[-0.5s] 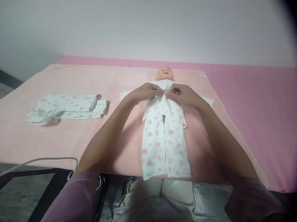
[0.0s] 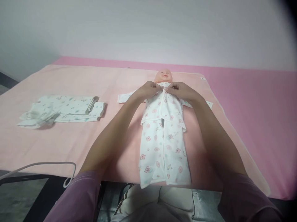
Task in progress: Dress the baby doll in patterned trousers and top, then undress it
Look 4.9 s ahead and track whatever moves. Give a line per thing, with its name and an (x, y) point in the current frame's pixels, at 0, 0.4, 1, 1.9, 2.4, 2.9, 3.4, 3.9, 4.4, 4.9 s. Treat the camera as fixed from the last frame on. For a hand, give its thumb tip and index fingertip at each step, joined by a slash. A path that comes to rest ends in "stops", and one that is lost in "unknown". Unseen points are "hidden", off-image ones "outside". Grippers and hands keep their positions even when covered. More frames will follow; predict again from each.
white baby trousers with pink pattern: (164, 152) (164, 152) (164, 152) (164, 152) (164, 152) (164, 152) (164, 152) (165, 151) (167, 169) (169, 195)
left hand: (164, 92)/(154, 93) (164, 91)/(155, 93) (164, 85)/(155, 88) (163, 82)/(158, 86) (164, 81)/(158, 85) (161, 118)/(157, 108) (124, 104)/(122, 112) (162, 99)/(156, 92) (157, 120)/(151, 115) (160, 147)/(153, 129)
right hand: (162, 91)/(171, 93) (161, 86)/(165, 89) (167, 82)/(171, 86) (165, 85)/(168, 87) (167, 84)/(171, 86) (170, 120)/(173, 113) (207, 111)/(210, 118) (168, 96)/(173, 91) (172, 129)/(177, 121) (170, 153)/(179, 136)

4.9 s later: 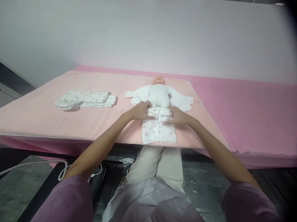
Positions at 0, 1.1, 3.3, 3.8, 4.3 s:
white baby trousers with pink pattern: (159, 125) (159, 148) (116, 104) (87, 117) (78, 121)
left hand: (155, 120)/(151, 110) (151, 147)/(147, 142) unknown
right hand: (162, 124)/(168, 115) (168, 147)/(172, 147) (148, 119)/(147, 115) (113, 120)/(117, 117) (149, 93)/(149, 86)

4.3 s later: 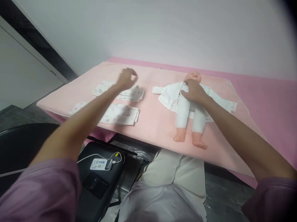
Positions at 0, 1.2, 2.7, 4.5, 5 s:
baby doll with white cloth body: (192, 104) (201, 99) (190, 97) outside outside
white baby top with pink pattern: (190, 99) (186, 98) (201, 106) (185, 101) (185, 101)
right hand: (182, 91)/(183, 82) (198, 82)/(201, 78) (216, 102)/(214, 97) unknown

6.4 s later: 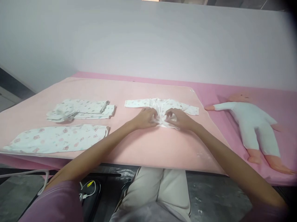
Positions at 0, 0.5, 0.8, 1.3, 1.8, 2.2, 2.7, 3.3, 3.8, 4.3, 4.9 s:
left hand: (156, 122)/(155, 118) (155, 102)/(152, 99) (156, 96)/(156, 95) (155, 99)/(158, 97) (147, 111)/(147, 107) (147, 115)/(140, 116) (151, 115)/(148, 113) (156, 121)/(151, 122) (157, 104)/(158, 103) (150, 104)/(157, 102) (150, 101)/(151, 98)
right hand: (167, 120)/(167, 116) (172, 102)/(175, 102) (172, 97)/(173, 97) (156, 120)/(161, 121) (161, 124)/(162, 124) (164, 125)/(165, 122) (167, 124)/(169, 126) (173, 120)/(175, 121) (164, 105)/(162, 103) (158, 103)/(160, 104) (165, 104)/(167, 103)

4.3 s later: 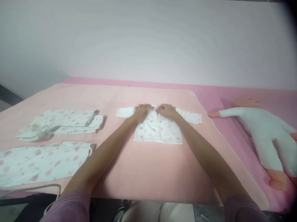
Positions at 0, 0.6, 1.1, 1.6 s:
left hand: (147, 112)/(154, 109) (146, 109)/(147, 105) (123, 108)/(117, 108) unknown
right hand: (155, 110)/(158, 111) (163, 113)/(165, 111) (199, 113)/(206, 115) (199, 113)/(203, 115)

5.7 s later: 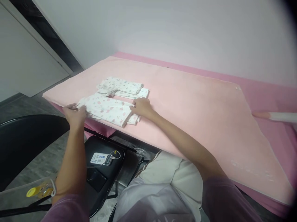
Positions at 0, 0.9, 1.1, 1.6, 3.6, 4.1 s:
left hand: (85, 107)/(77, 105) (186, 184)/(180, 194) (187, 181)/(180, 190) (184, 182)/(178, 193) unknown
right hand: (129, 106)/(133, 108) (191, 180)/(192, 191) (195, 168)/(189, 178) (186, 161)/(181, 169) (188, 161)/(192, 172) (187, 161)/(190, 172)

